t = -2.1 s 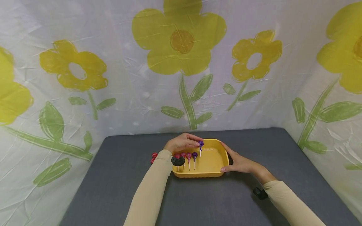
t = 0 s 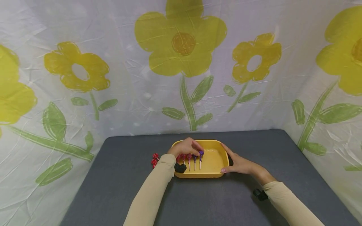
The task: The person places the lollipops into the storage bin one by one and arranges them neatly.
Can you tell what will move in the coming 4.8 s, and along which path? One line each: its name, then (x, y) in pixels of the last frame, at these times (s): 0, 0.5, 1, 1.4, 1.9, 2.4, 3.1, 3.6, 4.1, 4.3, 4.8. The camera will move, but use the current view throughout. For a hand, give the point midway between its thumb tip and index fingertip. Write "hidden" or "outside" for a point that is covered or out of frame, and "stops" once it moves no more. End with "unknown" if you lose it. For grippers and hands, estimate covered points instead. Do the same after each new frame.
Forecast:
left hand: (198, 153) (198, 154) (198, 154) (198, 154) (198, 154) (198, 152) (188, 138) (165, 142) (154, 150) (153, 153) (153, 153)

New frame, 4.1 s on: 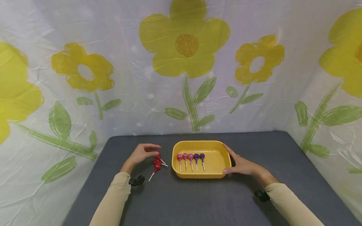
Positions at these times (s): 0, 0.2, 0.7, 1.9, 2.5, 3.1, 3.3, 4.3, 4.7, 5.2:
red lollipop: (158, 157) (158, 157) (159, 156) (172, 134) (198, 135) (205, 143) (206, 144) (210, 151) stops
left hand: (157, 150) (156, 153) (155, 153) (168, 132) (194, 133) (201, 141) (202, 142) (207, 149) (207, 151) (206, 152)

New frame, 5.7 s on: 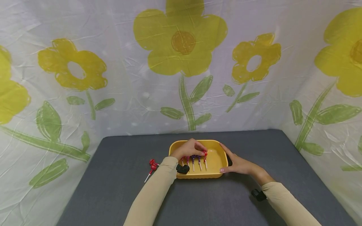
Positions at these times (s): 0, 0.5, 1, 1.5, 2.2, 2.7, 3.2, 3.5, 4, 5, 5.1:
left hand: (203, 152) (203, 153) (202, 153) (202, 152) (192, 134) (163, 138) (150, 151) (149, 156) (150, 159) (150, 157) (150, 154)

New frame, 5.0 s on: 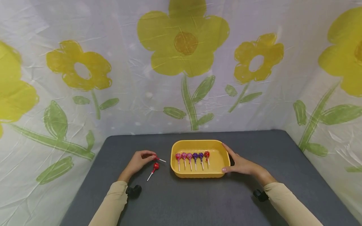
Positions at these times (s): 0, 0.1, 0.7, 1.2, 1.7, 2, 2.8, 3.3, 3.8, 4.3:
red lollipop: (157, 158) (157, 156) (160, 142) (168, 133) (183, 126) (191, 126) (207, 138) (210, 145) (213, 147) (215, 150)
left hand: (153, 156) (153, 154) (157, 140) (165, 132) (179, 123) (186, 123) (203, 136) (206, 142) (209, 145) (211, 147)

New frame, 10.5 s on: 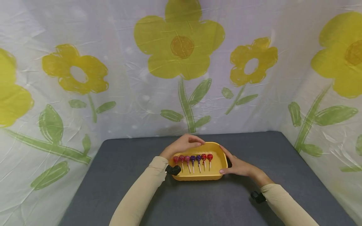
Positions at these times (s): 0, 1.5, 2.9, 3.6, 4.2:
red lollipop: hidden (154, 170) (154, 169) (168, 141) (193, 133)
left hand: (199, 144) (152, 166) (152, 167) (166, 140) (191, 132)

